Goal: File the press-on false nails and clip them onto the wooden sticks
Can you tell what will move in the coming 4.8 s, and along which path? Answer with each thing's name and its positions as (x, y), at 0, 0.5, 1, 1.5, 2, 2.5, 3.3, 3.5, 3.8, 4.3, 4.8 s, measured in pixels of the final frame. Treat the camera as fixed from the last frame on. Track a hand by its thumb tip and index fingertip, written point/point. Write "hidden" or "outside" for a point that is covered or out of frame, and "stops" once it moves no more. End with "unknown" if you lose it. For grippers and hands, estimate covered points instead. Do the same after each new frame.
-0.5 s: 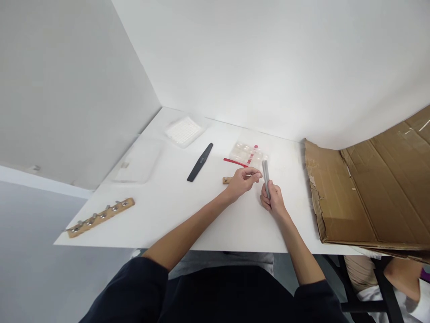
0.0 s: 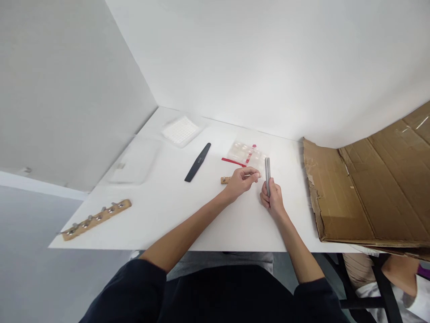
gray nail buffer file: (268, 177) (266, 177) (265, 177) (266, 179) (263, 178) (274, 176) (278, 175) (276, 175) (269, 176) stops
left hand: (265, 176)/(259, 178) (266, 175)/(259, 178) (266, 176)/(260, 178) (265, 176)/(259, 179) (265, 176)/(258, 178) (266, 180)/(259, 186) (267, 180)/(261, 188) (268, 181)/(260, 188) (260, 175)/(257, 179) stops
right hand: (270, 177)/(267, 194) (269, 177)/(266, 194) (269, 177)/(266, 194) (269, 179)/(267, 197) (267, 179)/(266, 196) (262, 187)/(266, 175) (262, 185)/(268, 181) (261, 185)/(269, 180) (272, 179)/(264, 187) (266, 180)/(265, 194) (267, 179)/(265, 194)

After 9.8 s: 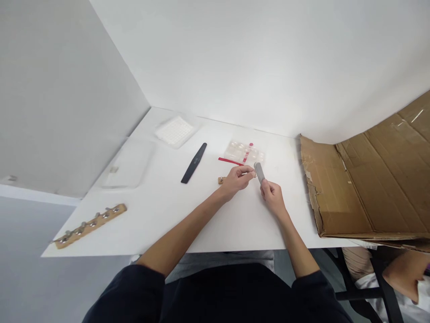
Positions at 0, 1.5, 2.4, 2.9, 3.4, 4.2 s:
gray nail buffer file: (261, 179) (268, 172) (268, 173) (263, 174) (261, 177) (267, 173)

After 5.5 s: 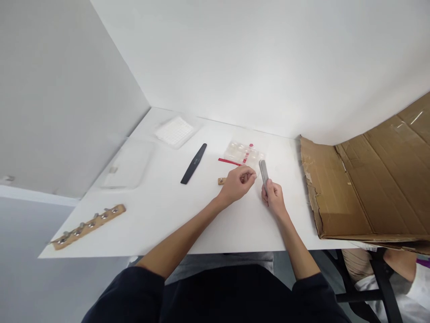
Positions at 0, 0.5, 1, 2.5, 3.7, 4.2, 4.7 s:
gray nail buffer file: (265, 177) (265, 174) (262, 177) (262, 177) (276, 172) (275, 172) (279, 171)
small translucent false nail: (257, 175) (256, 175) (256, 175) (256, 174) (263, 186) stops
left hand: (255, 176)/(254, 180) (255, 176)/(253, 180) (257, 175)/(254, 180) (259, 172)/(253, 179) (261, 189)/(260, 192) (263, 187)/(260, 191) (264, 184)/(263, 186)
right hand: (268, 177)/(266, 196) (268, 176)/(267, 194) (265, 178)/(266, 194) (268, 177)/(268, 193) (267, 177)/(265, 186) (265, 181)/(266, 187) (267, 178)/(269, 184)

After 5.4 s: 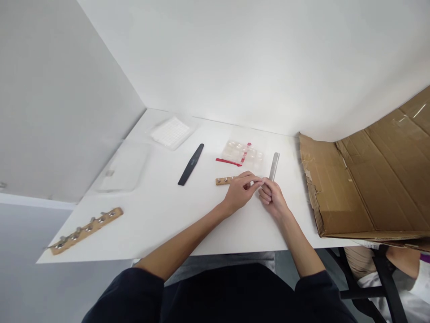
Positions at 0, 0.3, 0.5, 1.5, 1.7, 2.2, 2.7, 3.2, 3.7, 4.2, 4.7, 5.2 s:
gray nail buffer file: (273, 170) (273, 171) (261, 176) stops
small translucent false nail: (262, 181) (260, 179) (255, 173) (253, 171) (255, 172) (256, 174) (254, 173) (253, 170) (253, 170) (255, 174) (255, 172) (253, 171)
left hand: (263, 181)/(263, 184) (259, 178)/(259, 182) (253, 173)/(253, 176) stops
right hand: (262, 177)/(266, 187) (267, 176)/(264, 184) (263, 178)/(259, 191) (260, 180)/(260, 194) stops

